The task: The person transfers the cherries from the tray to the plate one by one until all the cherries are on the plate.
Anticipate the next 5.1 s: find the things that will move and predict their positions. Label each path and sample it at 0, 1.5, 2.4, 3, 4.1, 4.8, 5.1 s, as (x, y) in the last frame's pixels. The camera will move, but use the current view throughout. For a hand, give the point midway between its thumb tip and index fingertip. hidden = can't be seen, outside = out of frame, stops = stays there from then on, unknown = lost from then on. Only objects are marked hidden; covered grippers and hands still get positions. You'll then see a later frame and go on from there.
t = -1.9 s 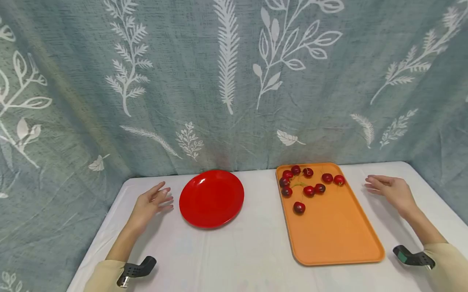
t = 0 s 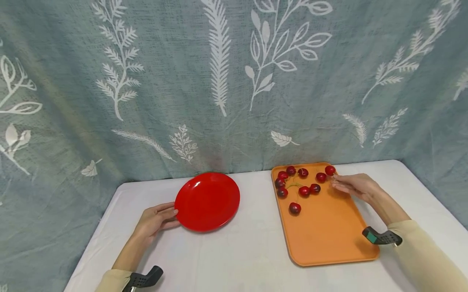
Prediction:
red cherry with stem: (330, 170) (269, 153) (229, 171) (207, 182) (198, 187) stops
right hand: (320, 176) (265, 165) (225, 180) (202, 188) (201, 189) (221, 177) (244, 170)

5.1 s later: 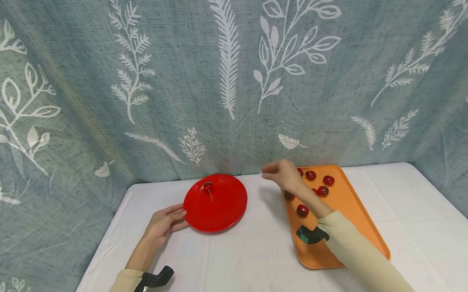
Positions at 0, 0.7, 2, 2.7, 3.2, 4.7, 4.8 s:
red cherry with stem: (302, 211) (302, 211) (295, 203) (272, 185) (250, 180) (201, 196) (200, 196)
right hand: (252, 172) (288, 187) (292, 194) (274, 181) (254, 177) (203, 188) (203, 189)

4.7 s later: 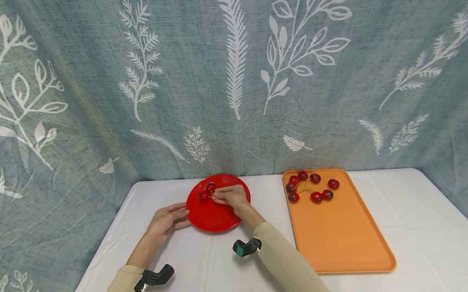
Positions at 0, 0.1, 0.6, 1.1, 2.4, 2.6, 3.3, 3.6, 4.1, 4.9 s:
red cherry with stem: (333, 184) (333, 184) (333, 184) (333, 184) (333, 184) (333, 184) (333, 184) (334, 185) (331, 179) (302, 176)
right hand: (207, 188) (207, 189) (207, 190) (216, 180) (310, 152) (322, 157) (322, 170) (324, 172) (322, 166) (291, 160)

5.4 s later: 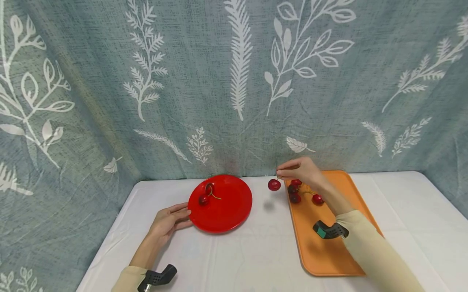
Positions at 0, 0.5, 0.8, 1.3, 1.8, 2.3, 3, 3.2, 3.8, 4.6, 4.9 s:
red cherry with stem: (274, 185) (245, 192) (231, 198) (215, 207) (205, 208) (206, 207) (211, 210) stops
right hand: (268, 170) (244, 179) (233, 186) (217, 192) (208, 193) (209, 193) (222, 189) (229, 185) (267, 177) (297, 187) (296, 188)

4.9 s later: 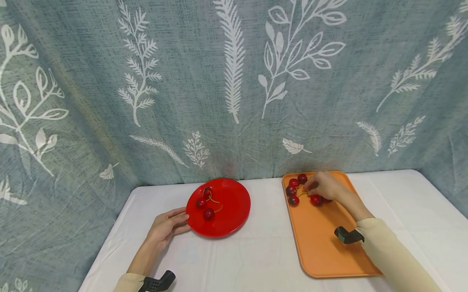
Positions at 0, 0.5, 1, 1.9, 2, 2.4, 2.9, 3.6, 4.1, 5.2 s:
dark red cherry with stem: (327, 200) (331, 200) (325, 199) (291, 185) (283, 184) (253, 201) (227, 216) (212, 223) (208, 223) (214, 222)
right hand: (294, 191) (301, 186) (306, 178) (285, 161) (279, 162) (250, 179) (225, 194) (211, 201) (208, 201) (236, 182)

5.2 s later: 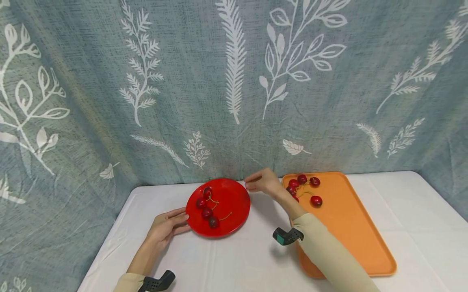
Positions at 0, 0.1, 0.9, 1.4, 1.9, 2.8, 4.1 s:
red cherry with stem: (316, 201) (316, 201) (316, 201) (316, 201) (319, 201) (290, 189) (241, 216)
right hand: (236, 183) (243, 180) (294, 182) (297, 190) (300, 189) (282, 176) (232, 200)

